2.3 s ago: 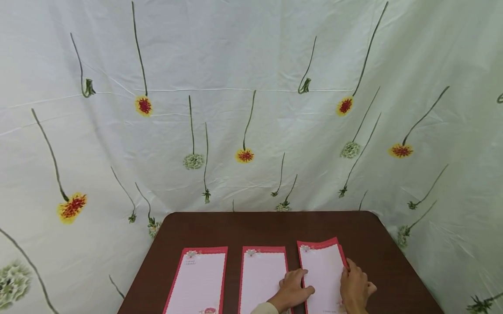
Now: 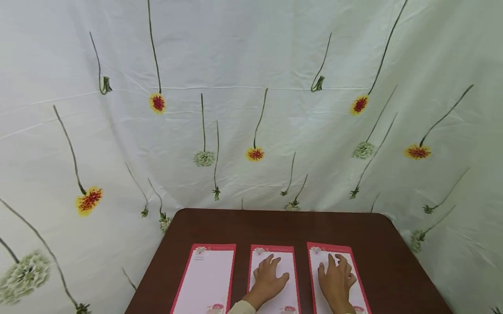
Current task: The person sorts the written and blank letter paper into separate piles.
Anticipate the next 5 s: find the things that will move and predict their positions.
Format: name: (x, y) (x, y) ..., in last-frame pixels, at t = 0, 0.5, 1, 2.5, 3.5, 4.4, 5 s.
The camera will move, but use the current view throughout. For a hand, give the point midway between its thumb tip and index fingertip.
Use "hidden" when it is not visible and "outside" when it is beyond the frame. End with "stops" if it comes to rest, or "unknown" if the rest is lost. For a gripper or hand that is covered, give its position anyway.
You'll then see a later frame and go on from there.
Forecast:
blank red-bordered letter paper: (273, 281) (273, 281) (273, 281) (272, 278) (287, 274) (320, 273) (334, 276)
left hand: (275, 266) (246, 271) (244, 278) (243, 272) (258, 264) (293, 269) (309, 275)
right hand: (315, 259) (289, 265) (284, 275) (283, 273) (297, 260) (333, 261) (347, 263)

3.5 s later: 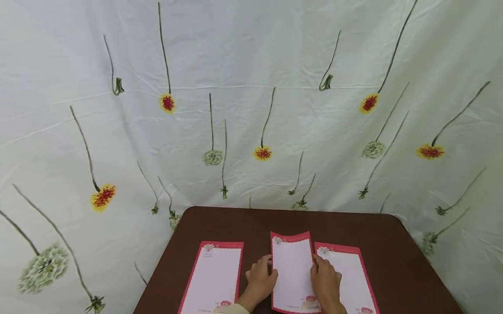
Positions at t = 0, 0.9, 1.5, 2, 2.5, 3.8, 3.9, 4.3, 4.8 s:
blank red-bordered letter paper: (294, 273) (328, 273) (342, 276) (346, 278) (346, 279) (344, 280) (343, 280) (343, 281) hidden
left hand: (265, 263) (300, 269) (316, 275) (321, 277) (321, 279) (321, 284) stops
right hand: (305, 259) (341, 261) (356, 264) (360, 264) (360, 266) (357, 273) stops

